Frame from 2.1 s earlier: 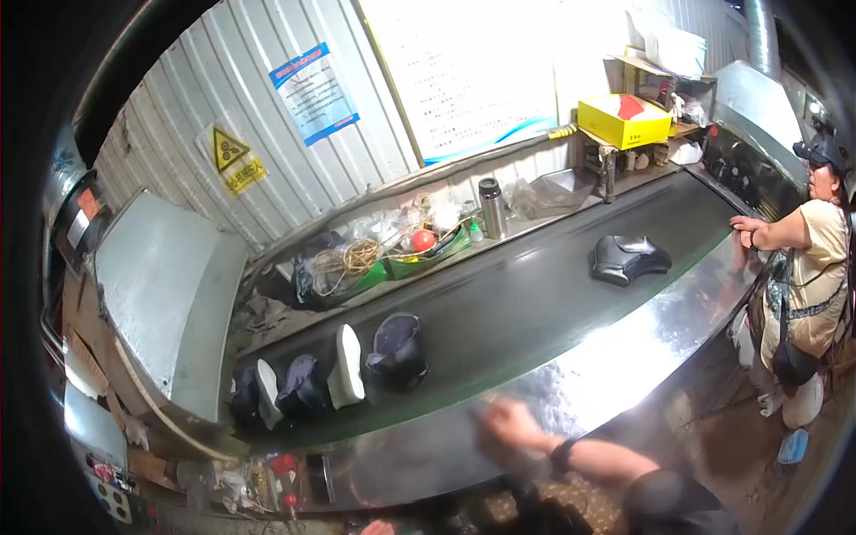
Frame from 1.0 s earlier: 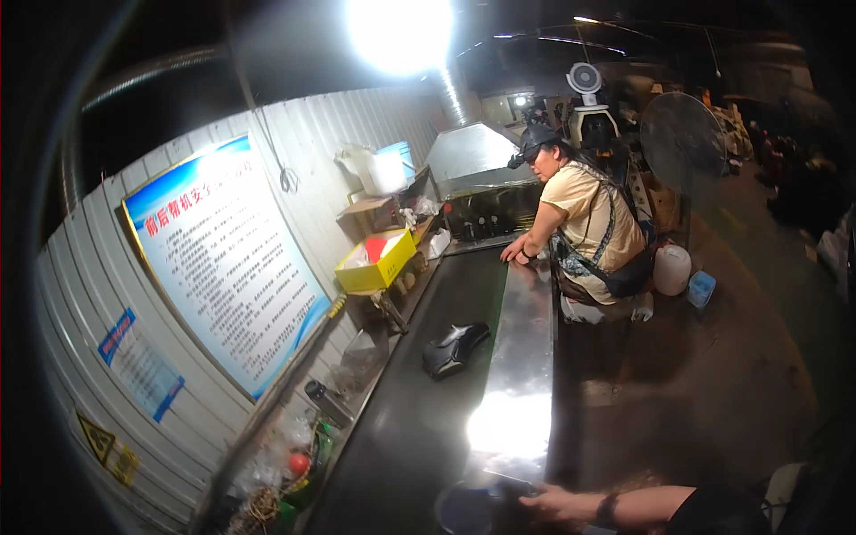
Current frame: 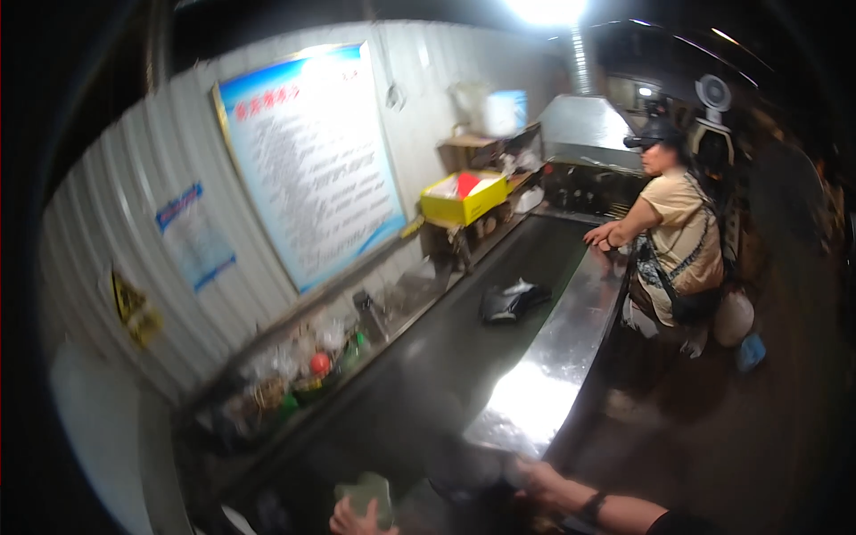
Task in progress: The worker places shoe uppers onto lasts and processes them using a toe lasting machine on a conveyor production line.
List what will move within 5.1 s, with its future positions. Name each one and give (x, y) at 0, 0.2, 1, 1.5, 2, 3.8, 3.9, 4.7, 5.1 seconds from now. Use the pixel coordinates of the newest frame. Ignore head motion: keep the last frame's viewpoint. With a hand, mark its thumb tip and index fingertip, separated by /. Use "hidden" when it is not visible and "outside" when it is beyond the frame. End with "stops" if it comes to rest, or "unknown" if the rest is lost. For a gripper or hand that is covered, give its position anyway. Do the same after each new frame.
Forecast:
black leather shoe upper: (468, 468) (475, 455) (435, 509) (472, 514) (455, 521) hidden hidden hidden hidden
green shoe last: (364, 500) (414, 501) (463, 528) (503, 525) (495, 528) hidden hidden hidden hidden
left hand: (391, 524)/(373, 498) (484, 533)/(485, 515) (390, 490)/(393, 497) (450, 496)/(423, 505) (421, 510)/(420, 518) unknown
right hand: (517, 461)/(511, 458) (536, 448)/(525, 456) outside/(486, 501) outside/(519, 508) outside/(504, 501) unknown

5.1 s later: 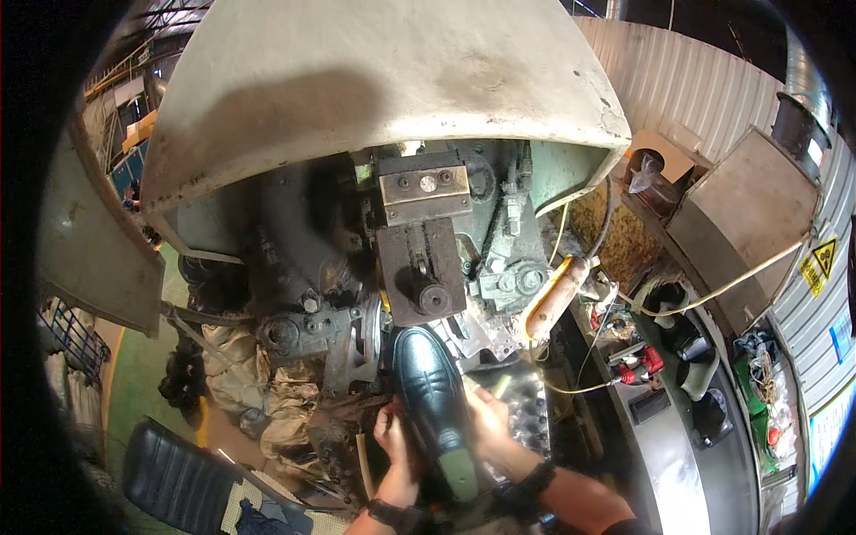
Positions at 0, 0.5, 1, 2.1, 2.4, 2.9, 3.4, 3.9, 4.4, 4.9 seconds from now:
black leather shoe upper: (428, 388) (426, 382) (426, 382) outside (741, 526) hidden hidden hidden hidden hidden
green shoe last: (457, 472) (457, 470) (457, 470) (642, 510) (672, 510) hidden hidden hidden hidden hidden
left hand: (390, 403)/(399, 403) (330, 443)/(328, 439) (409, 468)/(388, 455) (437, 461)/(466, 434) (637, 455)/(635, 461) (624, 482)/(626, 469) (655, 498)/(660, 491) (656, 499)/(662, 493) (619, 418)/(611, 402) (572, 428)/(569, 405)
right hand: (464, 386)/(460, 380) (520, 396)/(513, 388) (533, 396)/(546, 381) outside outside/(711, 508) outside outside outside (674, 521)/(680, 511) (660, 503)/(667, 491)

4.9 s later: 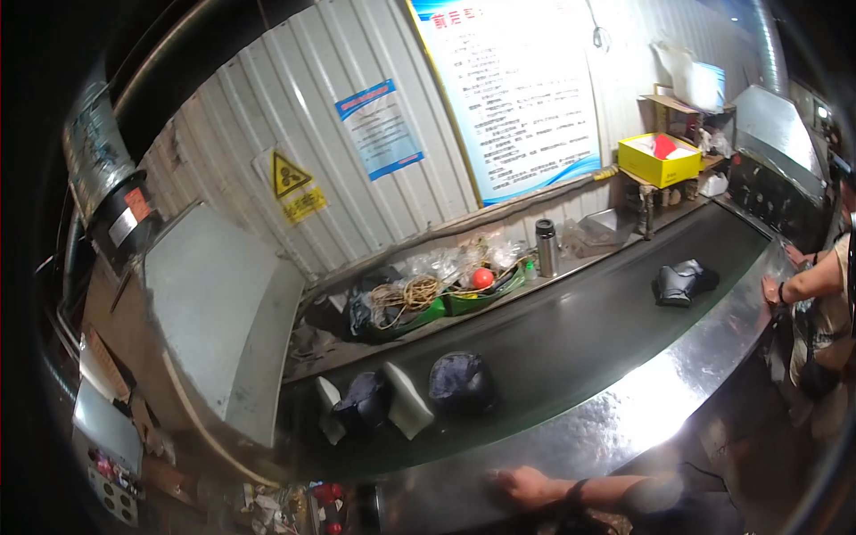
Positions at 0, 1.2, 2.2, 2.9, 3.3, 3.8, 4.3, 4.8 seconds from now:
black leather shoe upper: (461, 384) (461, 384) (488, 375) (616, 452) (665, 459) (586, 399) (552, 477) (541, 462)
green shoe last: (407, 401) (407, 401) (407, 401) (433, 387) (454, 383) (526, 451) (513, 432) (562, 501)
left hand: outside (470, 504)/(483, 504) outside (464, 408)/(421, 403) (464, 426)/(442, 391) (554, 501)/(567, 486) (515, 431)/(532, 441) (504, 418)/(500, 424)
right hand: (507, 485)/(494, 475) (575, 418)/(572, 399) (510, 391)/(537, 374) (666, 497)/(668, 484) (706, 490)/(698, 479) (650, 427)/(638, 431) (607, 522)/(611, 501) (555, 518)/(586, 466)

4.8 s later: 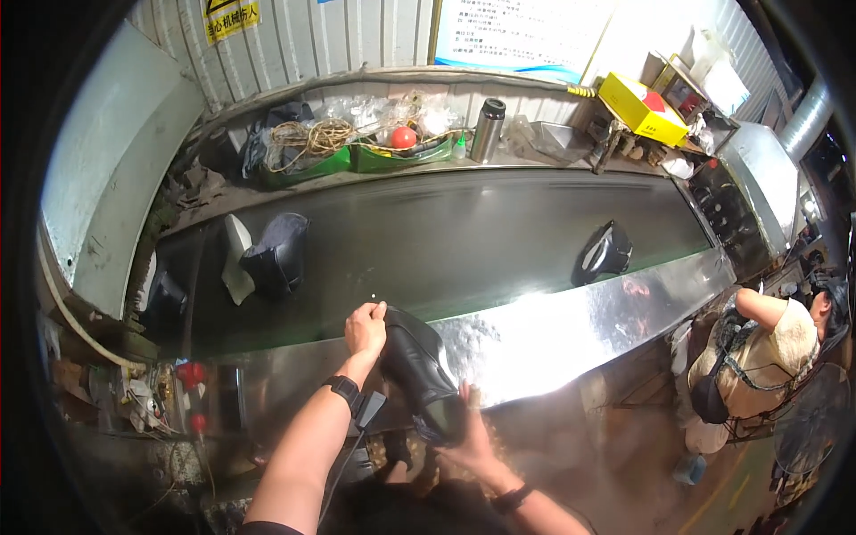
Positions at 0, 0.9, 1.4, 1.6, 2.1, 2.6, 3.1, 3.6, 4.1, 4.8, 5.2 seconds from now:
black leather shoe upper: (419, 370) (423, 397) (377, 453) (325, 508) hidden hidden hidden outside outside outside outside
green shoe last: (439, 425) (465, 440) (430, 529) outside hidden hidden hidden hidden hidden hidden hidden
left hand: (385, 307)/(381, 313) (398, 354)/(383, 359) (317, 403)/(308, 410) (249, 482)/(246, 484) unknown
right hand: (430, 446)/(472, 391) (469, 469)/(465, 419) (400, 435)/(395, 394) (343, 485)/(324, 452) outside unknown

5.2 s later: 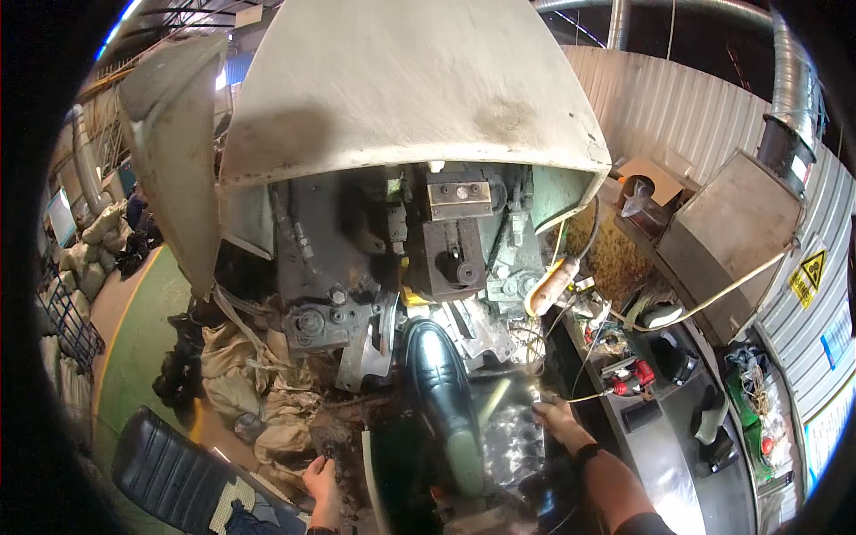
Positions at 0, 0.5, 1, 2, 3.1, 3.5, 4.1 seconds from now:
black leather shoe upper: (439, 374) (439, 374) (435, 385) (436, 388) (450, 400) (450, 400) (473, 468)
green shoe last: (464, 459) (464, 459) (455, 441) (450, 443) (459, 457) (459, 457) (533, 475)
left hand: (330, 460)/(322, 457) (346, 449)/(335, 441) (473, 449)/(421, 413) (468, 451)/(416, 414) (411, 440)/(411, 434) (386, 427)/(378, 421) (418, 409)/(425, 402)
right hand: (537, 405)/(540, 394) (548, 402)/(550, 387) (499, 461)/(498, 441) (495, 454)/(490, 436) (512, 450)/(508, 437) (466, 478)/(504, 419) (528, 515)/(544, 449)

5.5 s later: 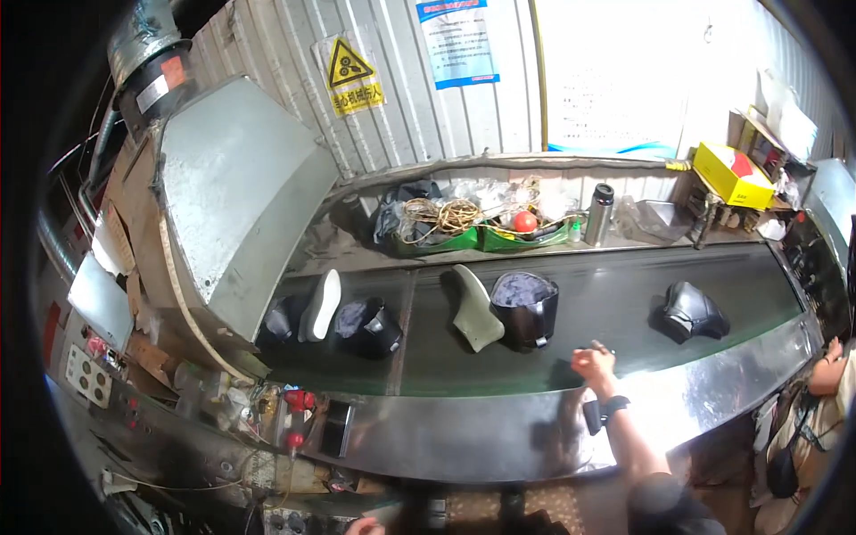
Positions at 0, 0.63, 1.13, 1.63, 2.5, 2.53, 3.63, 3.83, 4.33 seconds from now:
black leather shoe upper: (524, 308) (591, 376) (602, 467) (605, 420) (517, 442) (513, 437) (507, 452) (487, 463) outside
green shoe last: (475, 310) (475, 310) (481, 305) (483, 370) hidden hidden (539, 498) (522, 520) outside
left hand: (381, 527)/(373, 517) (431, 429)/(430, 417) (514, 333)/(468, 317) (470, 417)/(482, 384) (485, 391)/(483, 395) (486, 385)/(482, 388) (483, 411)/(473, 416) (458, 414)/(450, 418) (268, 513)/(277, 513)
right hand: (595, 349)/(605, 341) (622, 402)/(628, 389) (621, 532)/(647, 509) (644, 468)/(638, 457) (531, 520)/(528, 498) (525, 517)/(529, 490) (531, 521)/(545, 477) (532, 483)/(545, 436) (366, 529)/(357, 507)

